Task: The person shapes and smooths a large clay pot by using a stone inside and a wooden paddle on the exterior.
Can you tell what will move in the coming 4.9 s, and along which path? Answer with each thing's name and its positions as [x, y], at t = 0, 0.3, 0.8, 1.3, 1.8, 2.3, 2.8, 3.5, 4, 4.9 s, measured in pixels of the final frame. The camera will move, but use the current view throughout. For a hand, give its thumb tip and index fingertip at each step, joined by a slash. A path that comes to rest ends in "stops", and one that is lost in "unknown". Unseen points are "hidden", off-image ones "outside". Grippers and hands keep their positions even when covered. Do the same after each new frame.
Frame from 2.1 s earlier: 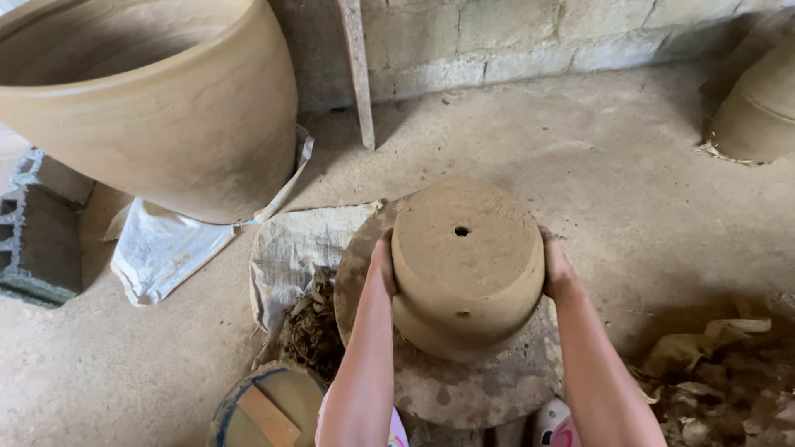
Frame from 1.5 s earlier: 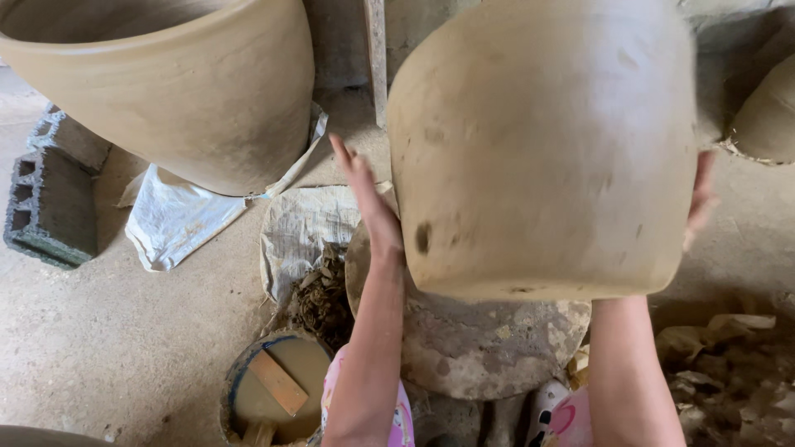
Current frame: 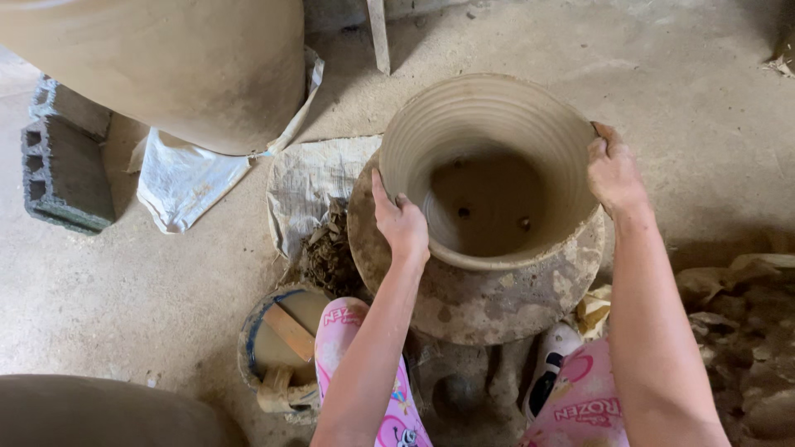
ribbed clay pot with drainage holes: [488, 171] [492, 177] [491, 173] [488, 171] [491, 174] [464, 167] stops
round grey stone: [460, 392] [460, 392] [460, 392] [460, 392] [460, 392] [460, 392] [463, 403] [469, 420] [232, 332] [285, 292]
wooden paddle: [509, 372] [509, 372] [509, 372] [509, 372] [509, 372] [509, 372] [540, 330] [585, 265] [175, 273] [130, 365]
left hand: [401, 197]/[371, 170] [393, 183]/[370, 152] [377, 173]/[400, 168] [373, 176]/[400, 163] [363, 184]/[378, 173] [395, 237]/[394, 241] [418, 241]/[410, 230] [477, 419]/[504, 369] [143, 366]/[186, 325] [241, 293]/[261, 276]
right hand: [596, 140]/[598, 124] [597, 174]/[605, 151] [647, 171]/[617, 166] [606, 163]/[561, 157] [608, 162]/[563, 154] [631, 199]/[620, 191] [528, 346]/[549, 344] [553, 313]/[598, 315] [443, 203]/[443, 178] [420, 262]/[331, 238]

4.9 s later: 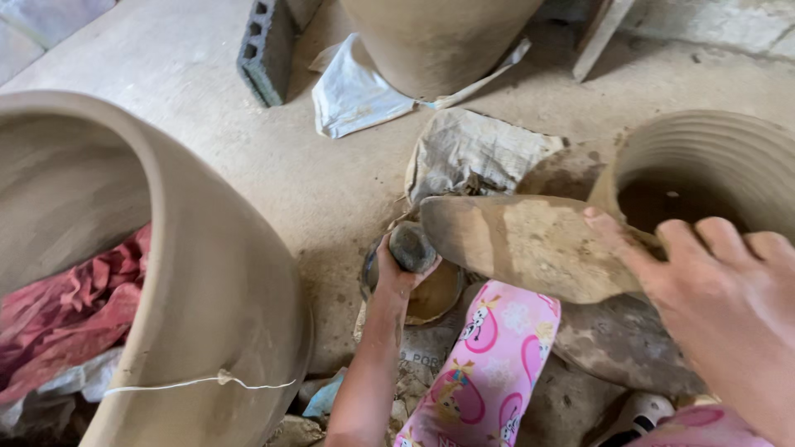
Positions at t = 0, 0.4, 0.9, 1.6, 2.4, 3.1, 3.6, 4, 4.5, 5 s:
ribbed clay pot with drainage holes: [696, 174] [696, 174] [696, 174] [652, 227] [600, 212] [595, 208] [591, 206] [597, 204] [587, 206] [583, 208]
round grey stone: [411, 247] [497, 198] [714, 194] [670, 274] hidden hidden hidden hidden [601, 259] [611, 258]
wooden paddle: [547, 246] outside outside [724, 399] [681, 356] [676, 357] [711, 379] [723, 387] outside [664, 351]
round pottery turntable: [615, 317] [615, 317] [615, 317] [615, 317] [602, 312] [589, 315] [585, 315] [590, 313] [589, 313] [583, 314]
left hand: [392, 230]/[413, 225] [479, 167]/[520, 176] outside/[750, 153] [737, 275]/[699, 255] [683, 268]/[647, 273] [679, 248]/[642, 255] [670, 261]/[639, 272] [671, 267]/[642, 276] [661, 245]/[626, 240] [665, 247]/[632, 235]
right hand: [696, 281]/[602, 220] outside [681, 407]/[719, 418] [637, 396]/[637, 401] [629, 391]/[637, 384] [631, 390]/[634, 390] [649, 400]/[646, 396] [643, 394]/[648, 391] [657, 397]/[669, 402] [622, 396]/[630, 395]

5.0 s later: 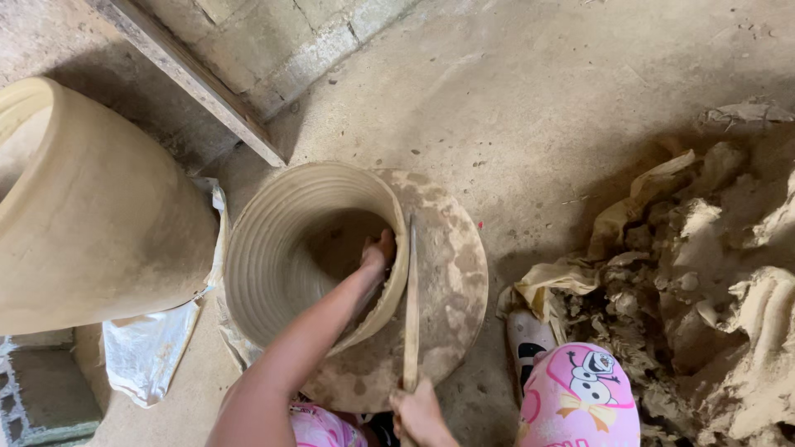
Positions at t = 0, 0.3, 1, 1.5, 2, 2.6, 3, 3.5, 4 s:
wooden paddle: [411, 320] [511, 307] [494, 308] [502, 308] [409, 324] [501, 301] [501, 302] [502, 306] [412, 324]
left hand: [378, 229]/[363, 236] [373, 225]/[364, 235] [382, 228]/[390, 245] [368, 226]/[361, 235] [373, 218]/[368, 225] [380, 227]/[381, 242] [384, 226]/[393, 244] [368, 222]/[366, 232] [378, 220]/[379, 229]
right hand: [411, 387]/[419, 378] [426, 367]/[444, 357] [424, 366]/[428, 358] [419, 365]/[423, 362] [404, 384]/[414, 369] [424, 361]/[427, 356] [428, 365]/[431, 359] [423, 362]/[424, 364] [407, 388]/[417, 379]

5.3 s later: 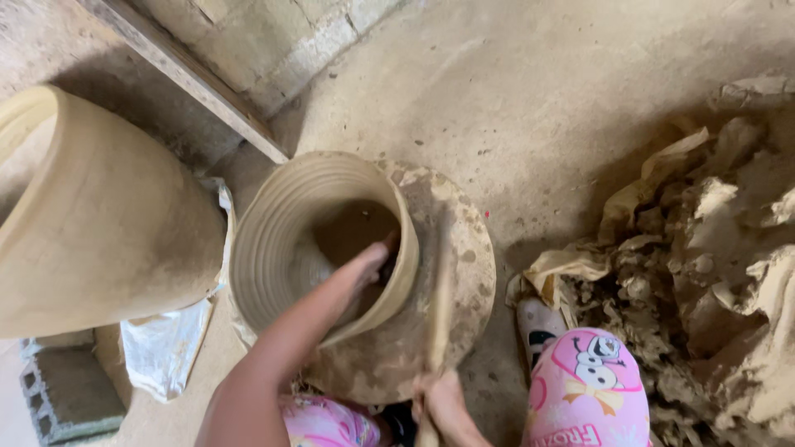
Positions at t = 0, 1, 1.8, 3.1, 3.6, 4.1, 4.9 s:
round grey stone: [388, 264] [392, 273] [393, 252] [373, 227] [388, 231] [393, 237] [396, 240]
wooden paddle: [439, 313] [443, 311] [442, 311] [521, 283] [459, 326] [427, 309] [435, 307]
round pottery turntable: [401, 313] [404, 306] [404, 309] [404, 295] [408, 297] stops
left hand: [388, 218]/[392, 232] [405, 242]/[398, 257] [389, 212]/[384, 218] [373, 205]/[373, 215] [372, 200]/[367, 213] [381, 197]/[381, 209] [388, 197]/[396, 210]
right hand: [418, 362]/[419, 364] [419, 370]/[463, 320] [418, 378]/[453, 316] [449, 345]/[494, 315] [439, 361]/[484, 312] [427, 378]/[449, 310] [427, 377]/[452, 314]

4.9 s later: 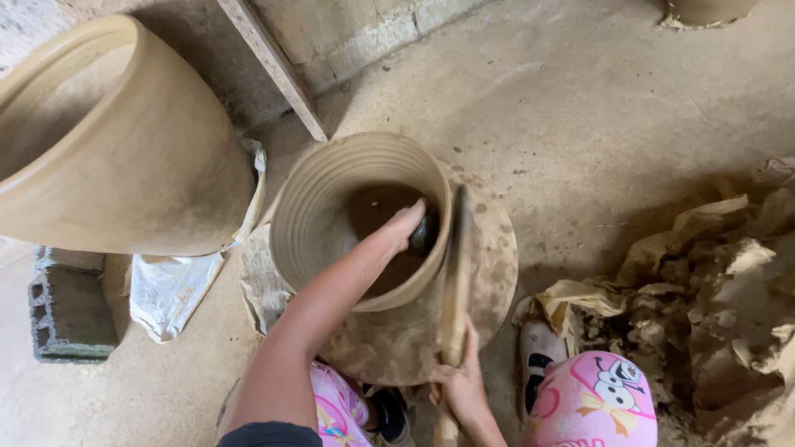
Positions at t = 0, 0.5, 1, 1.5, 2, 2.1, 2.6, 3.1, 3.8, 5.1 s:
round grey stone: [421, 232] [412, 215] [406, 218] [428, 227] [416, 237] [406, 221] [427, 228] [422, 244] [429, 229] [413, 216]
wooden paddle: [455, 298] [501, 293] [556, 291] [445, 298] [476, 299] [540, 287] [457, 308] [447, 306] [445, 299] [492, 295]
left hand: [423, 189]/[426, 203] [415, 189]/[415, 205] [409, 191]/[408, 207] [415, 190]/[418, 211] [422, 197]/[428, 215] [415, 197]/[420, 215] [418, 198]/[416, 217] [421, 203]/[424, 221] [421, 194]/[406, 205] [413, 188]/[415, 199]
right hand: [437, 362]/[470, 308] [451, 345]/[489, 311] [472, 341]/[517, 325] [437, 357]/[466, 301] [441, 353]/[475, 312] [467, 338]/[510, 316] [437, 365]/[468, 306] [430, 361]/[452, 319] [433, 360]/[462, 310] [443, 354]/[485, 318]

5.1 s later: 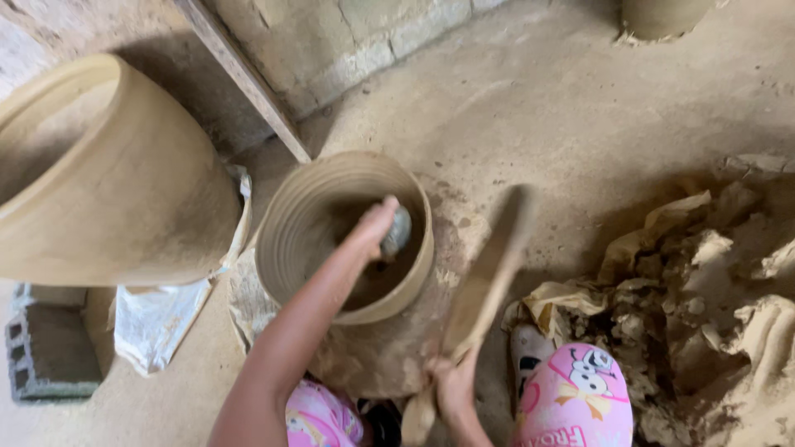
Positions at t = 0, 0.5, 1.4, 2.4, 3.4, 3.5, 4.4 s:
round grey stone: [396, 231] [385, 223] [412, 238] [385, 219] [397, 231] [383, 213] [411, 225]
wooden paddle: [476, 302] [526, 298] [430, 302] [513, 295] [450, 302] [507, 290] [431, 313]
left hand: [394, 204]/[398, 214] [385, 202]/[390, 213] [402, 200]/[395, 210] [378, 193]/[382, 205] [398, 196]/[404, 209] [387, 194]/[392, 207] [395, 190]/[386, 195]
right hand: [432, 363]/[471, 325] [447, 348]/[489, 328] [421, 368]/[448, 312] [440, 346]/[465, 324] [418, 367]/[453, 327] [434, 351]/[474, 322] [424, 369]/[448, 312]

